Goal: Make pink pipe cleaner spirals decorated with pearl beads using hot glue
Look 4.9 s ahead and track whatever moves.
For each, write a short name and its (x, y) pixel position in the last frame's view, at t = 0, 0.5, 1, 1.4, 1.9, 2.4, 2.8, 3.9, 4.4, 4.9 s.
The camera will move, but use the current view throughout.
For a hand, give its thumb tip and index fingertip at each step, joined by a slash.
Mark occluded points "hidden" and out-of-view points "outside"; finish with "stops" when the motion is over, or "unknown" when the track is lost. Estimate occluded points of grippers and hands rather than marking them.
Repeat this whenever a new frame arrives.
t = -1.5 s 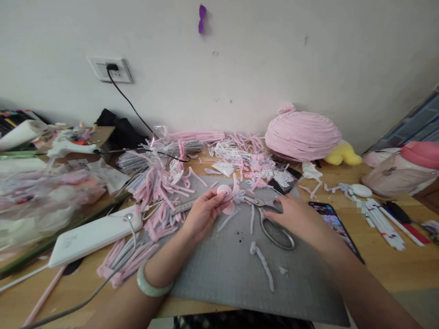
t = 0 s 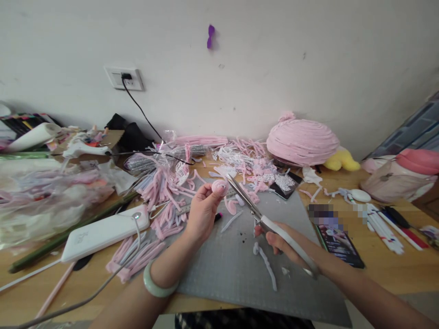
pink pipe cleaner spiral with pearl: (219, 186) (217, 185) (219, 187) (221, 189) (222, 189) (221, 190) (221, 189) (222, 190) (224, 189) (240, 203)
large metal scissors: (266, 223) (266, 228) (267, 225) (268, 225) (266, 226) (263, 224) (263, 225) (266, 225) (273, 222) (282, 219)
left hand: (222, 188)/(218, 188) (221, 187)/(215, 187) (224, 189)/(218, 188) (227, 191)/(220, 189) (226, 190)/(221, 190) (227, 191)/(222, 191) (226, 190)/(221, 191) (227, 190)/(222, 190) (226, 192)/(220, 188) (244, 205)/(238, 203)
right hand: (264, 235)/(259, 242) (260, 245)/(262, 249) (259, 236)/(273, 247) (259, 234)/(276, 245) (257, 233)/(271, 244) (253, 228)/(269, 244) (253, 230)/(269, 244) (254, 228)/(263, 248) (272, 228)/(281, 227) (245, 200)/(240, 201)

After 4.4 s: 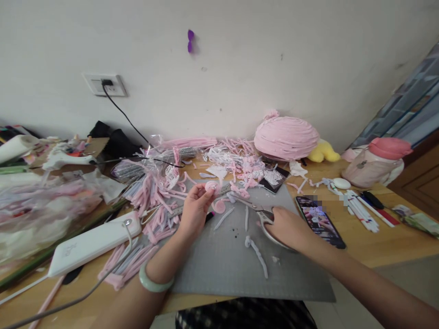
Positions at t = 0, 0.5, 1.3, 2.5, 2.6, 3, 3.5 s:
pink pipe cleaner spiral with pearl: (212, 187) (228, 199) (226, 201) (231, 203) (232, 203) (220, 193) (210, 190)
left hand: (214, 190)/(208, 187) (231, 201)/(226, 200) (226, 198)/(223, 200) (235, 203)/(230, 205) (236, 205)/(231, 205) (220, 193)/(216, 195) (213, 187)/(211, 188)
right hand: (261, 221)/(270, 220) (232, 196)/(229, 198) (232, 203)/(227, 200) (233, 208)/(235, 208) (232, 208)/(236, 209) (243, 199)/(245, 201) (258, 197)/(259, 198)

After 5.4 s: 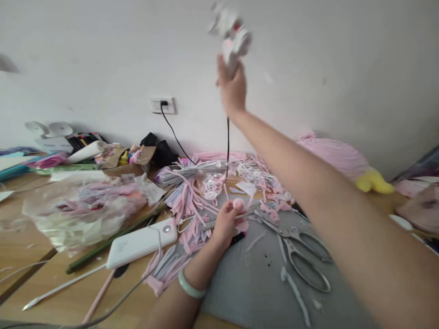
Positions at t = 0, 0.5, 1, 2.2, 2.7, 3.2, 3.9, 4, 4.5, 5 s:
pink pipe cleaner spiral with pearl: (239, 205) (249, 207) (253, 215) (267, 224) (267, 225) (248, 205) (247, 205) (247, 205) (247, 204) (260, 214)
white hot glue gun: (230, 35) (332, 168) (301, 210) (295, 212) (294, 212) (290, 218) (287, 218) (287, 218) (288, 217) (304, 207)
left hand: (244, 203)/(241, 205) (253, 207)/(249, 206) (255, 210)/(254, 211) (266, 221)/(267, 225) (268, 224)/(268, 227) (248, 206)/(247, 207) (246, 205)/(246, 205) (246, 205)/(246, 206) (245, 205)/(245, 207) (259, 214)/(257, 218)
right hand: (219, 58)/(220, 64) (306, 181)/(312, 192) (283, 216)/(280, 223) (272, 223)/(270, 218) (272, 222)/(270, 218) (278, 226)/(279, 229) (276, 226)/(270, 221) (276, 226)/(271, 223) (276, 226)/(276, 228) (289, 205)/(285, 216)

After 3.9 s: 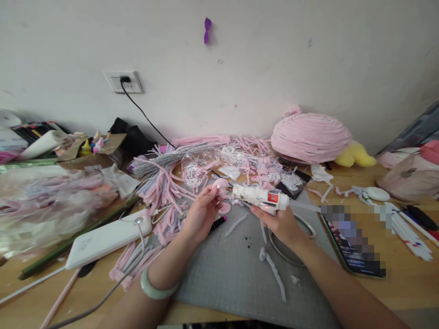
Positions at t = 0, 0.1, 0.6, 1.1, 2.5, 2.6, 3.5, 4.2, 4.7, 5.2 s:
pink pipe cleaner spiral with pearl: (221, 187) (221, 187) (220, 187) (235, 196) (242, 207) (242, 207) (241, 207) (225, 192) (221, 190) (219, 187)
white hot glue gun: (261, 197) (261, 197) (261, 197) (279, 184) (272, 187) (272, 187) (275, 188) (280, 190) (268, 200) (269, 199)
left hand: (220, 188)/(221, 188) (220, 188)/(221, 189) (219, 187)/(219, 190) (233, 196)/(233, 200) (244, 205)/(245, 211) (243, 206)/(244, 211) (241, 206)/(241, 208) (223, 194)/(221, 194) (223, 194)/(217, 192) (219, 191)/(214, 190)
right hand: (251, 207)/(248, 203) (252, 207)/(249, 204) (252, 207)/(253, 210) (266, 184)/(263, 196) (249, 208)/(251, 205) (248, 208)/(251, 205) (250, 207)/(252, 205) (265, 198)/(257, 208) (256, 213)/(259, 215) (256, 211)/(262, 218)

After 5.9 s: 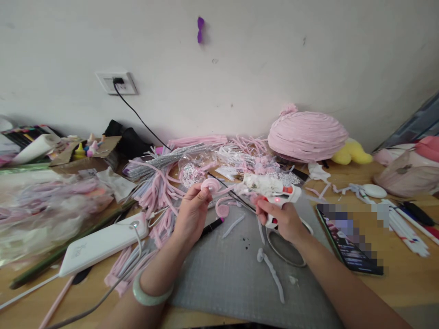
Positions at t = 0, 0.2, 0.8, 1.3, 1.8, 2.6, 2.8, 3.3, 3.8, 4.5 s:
pink pipe cleaner spiral with pearl: (211, 187) (220, 194) (235, 210) (236, 213) (239, 215) (238, 216) (238, 216) (236, 208) stops
white hot glue gun: (272, 189) (270, 182) (254, 194) stops
left hand: (208, 188)/(206, 190) (217, 192)/(218, 195) (234, 207)/(231, 211) (236, 210)/(233, 212) (239, 211)/(237, 213) (239, 212)/(231, 217) (239, 212)/(230, 217) (235, 205)/(231, 210) (239, 206)/(232, 211) (240, 209)/(235, 208)
right hand: (257, 200)/(259, 212) (258, 190)/(259, 204) (255, 196)/(256, 206) (245, 216)/(245, 217) (246, 215)/(247, 218) (246, 215)/(248, 220) (245, 215)/(247, 219) (244, 214)/(243, 215) stops

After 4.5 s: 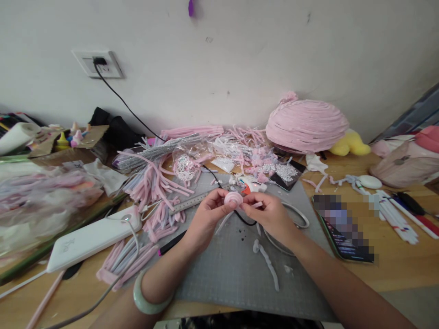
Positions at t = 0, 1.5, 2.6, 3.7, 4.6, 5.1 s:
pink pipe cleaner spiral with pearl: (234, 199) (232, 202) (235, 197) (217, 184) (207, 177) (209, 177)
white hot glue gun: (251, 185) (251, 185) (251, 185) (263, 172) (250, 186) (249, 186)
left hand: (236, 201)/(231, 200) (234, 200)/(229, 201) (232, 198)/(235, 202) (215, 185)/(214, 184) (205, 180)/(204, 182) (207, 181)/(205, 183)
right hand: (240, 206)/(240, 208) (240, 207)/(240, 210) (242, 200)/(242, 203) (260, 180)/(259, 188) (246, 198)/(246, 191) (249, 199)/(247, 197)

